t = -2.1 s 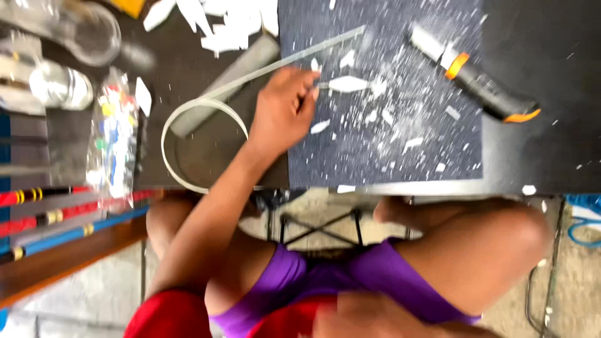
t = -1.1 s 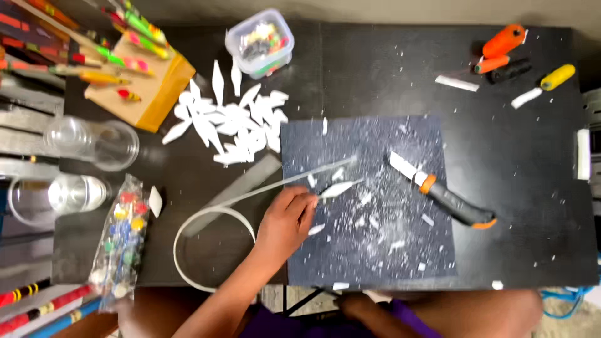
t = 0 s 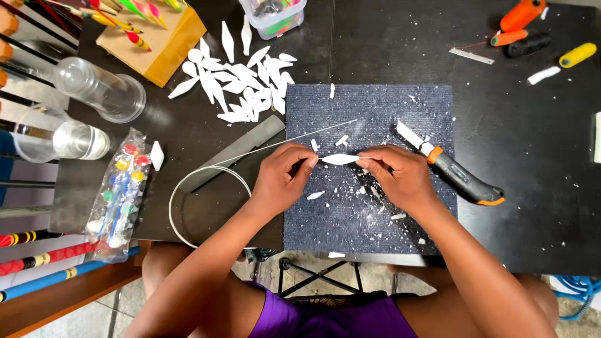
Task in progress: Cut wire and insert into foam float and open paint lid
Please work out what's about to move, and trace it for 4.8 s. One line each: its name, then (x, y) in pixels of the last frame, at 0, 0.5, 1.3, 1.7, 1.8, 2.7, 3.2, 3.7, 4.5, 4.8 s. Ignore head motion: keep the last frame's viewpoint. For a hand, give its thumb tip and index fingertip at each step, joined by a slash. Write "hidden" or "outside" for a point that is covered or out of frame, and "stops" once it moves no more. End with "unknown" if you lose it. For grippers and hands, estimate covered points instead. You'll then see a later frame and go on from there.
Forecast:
white foam float with wire stem: (339, 160) (353, 149) (374, 154) (372, 155) (372, 152) (369, 149) (366, 148) (375, 137) (370, 147) (370, 152)
left hand: (316, 161)/(317, 161) (334, 165)/(328, 159) (353, 182)/(352, 181) (352, 181)/(351, 181) (352, 179)/(350, 181) (356, 179)/(353, 180) (351, 177)/(353, 180) (333, 171)/(331, 163) (206, 178)/(208, 169) (207, 178)/(207, 169)
right hand: (362, 162)/(362, 154) (372, 160)/(366, 159) (388, 156)/(380, 155) (377, 166)/(371, 155) (368, 171)/(363, 155) (360, 167)/(359, 154) (358, 170)/(357, 152) (369, 156)/(375, 142) (375, 160)/(378, 142) (372, 163)/(371, 148)

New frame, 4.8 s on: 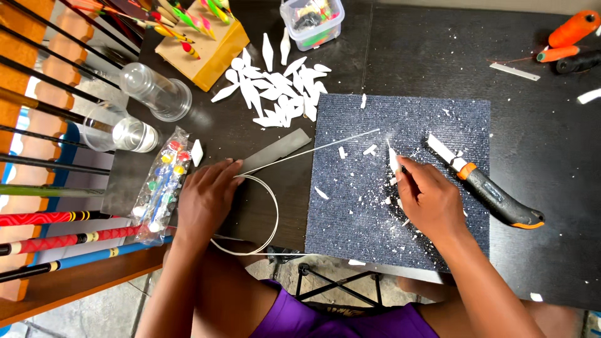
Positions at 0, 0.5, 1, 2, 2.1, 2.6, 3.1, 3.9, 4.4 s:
white foam float with wire stem: (394, 161) (401, 166) (409, 157) (392, 150) (370, 152) (337, 164) stops
coil of white wire: (239, 212) (226, 174) (195, 33) (374, 62) stops
gray sandpaper roll: (268, 154) (265, 105) outside (401, 36) stops
small diamond-shaped foam piece: (196, 152) (196, 152) (196, 152) (196, 152) (196, 152) (196, 152) (196, 152) (305, 92) (311, 89)
strip of six paint pots: (170, 192) (170, 192) (170, 192) (170, 192) (170, 192) (170, 192) (170, 192) (161, 189) (201, 177)
clear plastic wrapper: (169, 195) (169, 195) (169, 195) (169, 195) (169, 195) (169, 195) (169, 195) (163, 189) (203, 177)
left hand: (238, 177)/(239, 168) (219, 134)/(229, 127) outside (302, 89)/(314, 69) (218, 129)/(227, 116) (74, 224)/(72, 230) (170, 189)/(153, 177) (165, 182)/(159, 181) (189, 165)/(184, 156)
right hand: (398, 174)/(398, 159) (408, 170)/(407, 155) (415, 171)/(411, 158) (404, 174)/(398, 164) (400, 171)/(394, 163) (426, 151)/(422, 142) (220, 170)/(211, 159) (290, 90)/(294, 83) (214, 142)/(212, 126)

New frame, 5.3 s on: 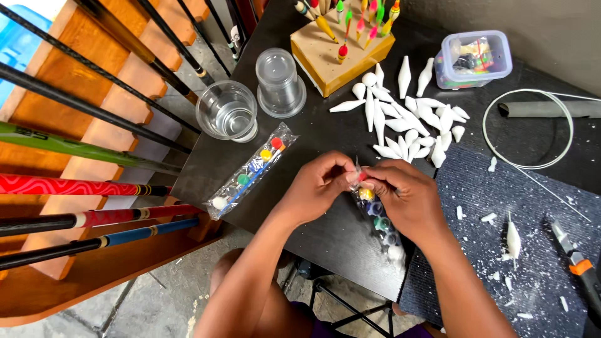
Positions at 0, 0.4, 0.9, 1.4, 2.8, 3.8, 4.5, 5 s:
strip of six paint pots: (377, 214) (342, 233) (356, 232) (362, 204) (408, 165) (413, 217) (396, 222) (398, 223)
clear plastic wrapper: (377, 214) (341, 233) (354, 233) (358, 203) (328, 198) (295, 173) stops
blue paintbrush: hidden hidden hidden (365, 220) (398, 178) (457, 247) (449, 239) (450, 205)
left hand: (356, 176)/(355, 173) (356, 180)/(358, 177) (366, 177)/(367, 176) (348, 159)/(351, 157) (343, 200)/(350, 167) (407, 236)/(404, 204) (388, 251)/(369, 221) (411, 215)/(388, 194)
right hand: (368, 179)/(365, 169) (366, 188)/(366, 190) (375, 182)/(377, 191) (401, 174)/(398, 178) (463, 155)/(465, 144) (471, 198)/(463, 178) (441, 226)/(443, 214) (562, 258)/(578, 244)

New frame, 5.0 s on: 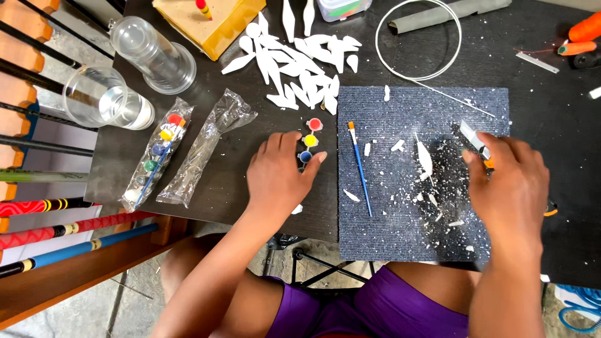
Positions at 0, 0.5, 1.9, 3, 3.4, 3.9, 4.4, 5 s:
strip of six paint pots: (304, 164) (290, 162) (314, 170) (322, 168) (321, 171) (321, 168) (310, 174) (293, 183)
black and orange utility knife: (502, 169) (510, 166) (448, 142) stops
left hand: (320, 155)/(296, 141) (300, 152)/(295, 142) (318, 161)/(327, 130) (335, 162)/(333, 142) (334, 161)/(331, 144) (333, 158)/(330, 142) (316, 152)/(313, 139) (291, 137)/(306, 147)
right hand: (465, 156)/(475, 138) (490, 164)/(505, 150) (340, 152)/(331, 135) (340, 160)/(330, 151) (338, 161)/(331, 156) (339, 160)/(329, 152) (333, 161)/(318, 143) (329, 156)/(322, 142)

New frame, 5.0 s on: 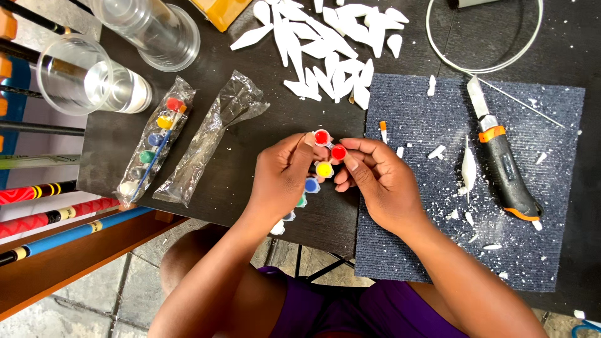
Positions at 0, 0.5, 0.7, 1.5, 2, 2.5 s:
strip of six paint pots: (308, 190) (300, 188) (297, 184) (293, 188) stops
left hand: (311, 139)/(327, 151) (299, 136)/(313, 140) (295, 133)/(304, 132) (289, 136)/(296, 133) (282, 137)/(288, 132) (134, 32)/outside
right hand: (352, 161)/(346, 142) (346, 158)/(342, 142) (340, 164)/(338, 140) (331, 177)/(338, 137) (328, 179)/(337, 137) (410, 186)/(407, 141)

